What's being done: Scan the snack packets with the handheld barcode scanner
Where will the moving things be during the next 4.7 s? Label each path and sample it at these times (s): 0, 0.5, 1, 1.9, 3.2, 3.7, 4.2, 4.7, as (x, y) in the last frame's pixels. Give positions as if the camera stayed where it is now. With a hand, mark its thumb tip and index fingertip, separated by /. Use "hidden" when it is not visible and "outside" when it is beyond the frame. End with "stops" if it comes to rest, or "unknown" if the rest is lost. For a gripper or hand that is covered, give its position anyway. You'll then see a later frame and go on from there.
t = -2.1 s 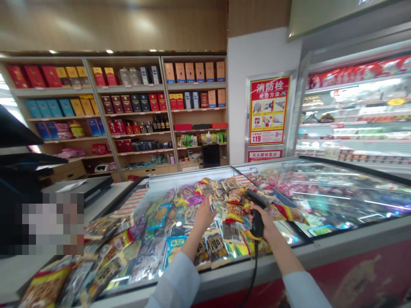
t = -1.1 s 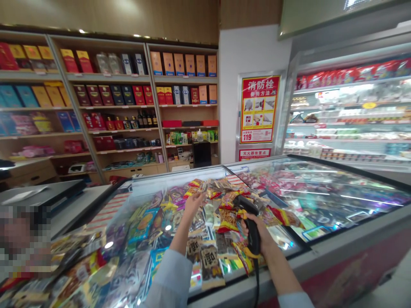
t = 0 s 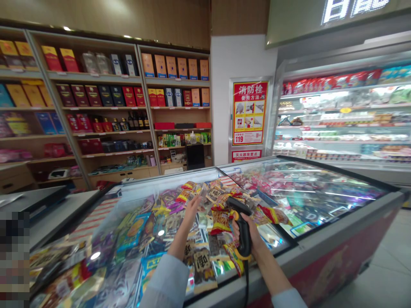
black and yellow barcode scanner: (243, 226) (244, 228) (244, 222) (128, 259) (131, 263) (199, 235) (242, 220) (235, 219)
small clear brown snack packet: (200, 197) (199, 198) (194, 188) (67, 246) (66, 255) (51, 258) stops
small clear brown snack packet: hidden hidden hidden hidden hidden hidden (190, 213) (189, 202)
left hand: (201, 196)/(202, 195) (202, 196)/(202, 193) (192, 197)/(184, 190) (29, 273)/(11, 269) (36, 274)/(17, 264) (145, 235)/(136, 219) (196, 224)/(189, 206) (191, 208)/(186, 200)
right hand: (239, 212)/(237, 224) (240, 213)/(238, 224) (241, 212)/(238, 218) (127, 246)/(123, 256) (133, 247)/(125, 259) (200, 221)/(194, 228) (242, 211)/(237, 213) (234, 208)/(231, 213)

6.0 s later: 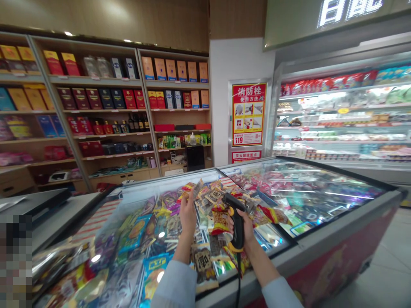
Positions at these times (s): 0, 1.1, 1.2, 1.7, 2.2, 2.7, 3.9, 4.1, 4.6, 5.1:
black and yellow barcode scanner: (237, 221) (213, 222) (197, 228) (132, 252) (120, 267) (123, 270) (122, 267) (122, 265) (167, 223) (225, 207)
small clear brown snack packet: (196, 190) (152, 209) (135, 218) (48, 251) (53, 260) (53, 263) (52, 262) (66, 253) (58, 258) (58, 258)
left hand: (191, 203)/(193, 189) (145, 221)/(145, 208) (123, 231)/(122, 216) (13, 278)/(16, 257) (45, 268)/(35, 258) (38, 275)/(8, 264) (21, 281)/(7, 268) (37, 282)/(33, 268) (96, 245)/(92, 232) (174, 216)/(170, 206)
right hand: (237, 210)/(232, 214) (213, 212)/(210, 220) (197, 217)/(194, 225) (132, 237)/(127, 249) (119, 250)/(112, 265) (125, 248)/(115, 264) (123, 249)/(113, 264) (123, 246)/(113, 263) (165, 211)/(160, 220) (222, 198)/(219, 207)

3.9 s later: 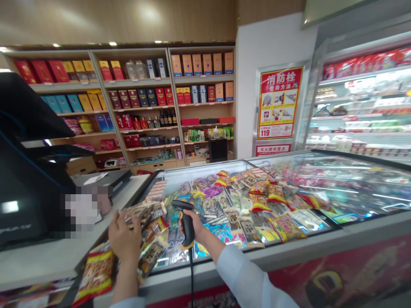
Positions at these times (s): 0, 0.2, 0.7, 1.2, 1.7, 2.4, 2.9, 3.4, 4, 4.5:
black and yellow barcode scanner: (187, 222) (187, 219) (224, 191) (269, 186) (269, 198) (271, 200) (272, 202) (272, 202) (272, 204) (270, 206)
small clear dark snack packet with tan ends: (234, 222) (234, 222) (234, 222) (234, 222) (233, 218) (231, 184) (226, 185) (232, 178) stops
left hand: (136, 216)/(127, 208) (143, 219)/(137, 211) (176, 201)/(169, 193) (223, 189)/(218, 182) (235, 214)/(233, 212) (226, 182)/(227, 186) (225, 183)/(222, 184) (233, 188)/(232, 185) (234, 187)/(229, 175) (234, 187)/(231, 176)
right hand: (185, 210)/(181, 219) (186, 208)/(182, 217) (221, 182)/(218, 189) (266, 178)/(263, 185) (266, 189)/(265, 196) (268, 190)/(266, 197) (269, 191)/(266, 197) (270, 191)/(265, 195) (267, 193)/(262, 198) (265, 195)/(261, 203)

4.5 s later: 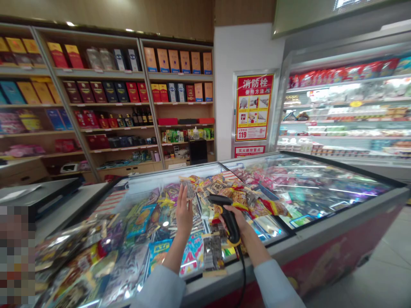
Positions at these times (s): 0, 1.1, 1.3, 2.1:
black and yellow barcode scanner: (228, 219) (209, 211) (185, 221) (139, 245)
small clear dark snack packet with tan ends: (187, 192) (147, 210) (107, 226) (10, 265)
left hand: (191, 200)/(187, 187) (156, 209)/(151, 197) (127, 222)/(119, 209) (69, 250)/(58, 239)
right hand: (224, 206)/(219, 215) (207, 199)/(204, 207) (183, 208)/(179, 216) (139, 231)/(132, 243)

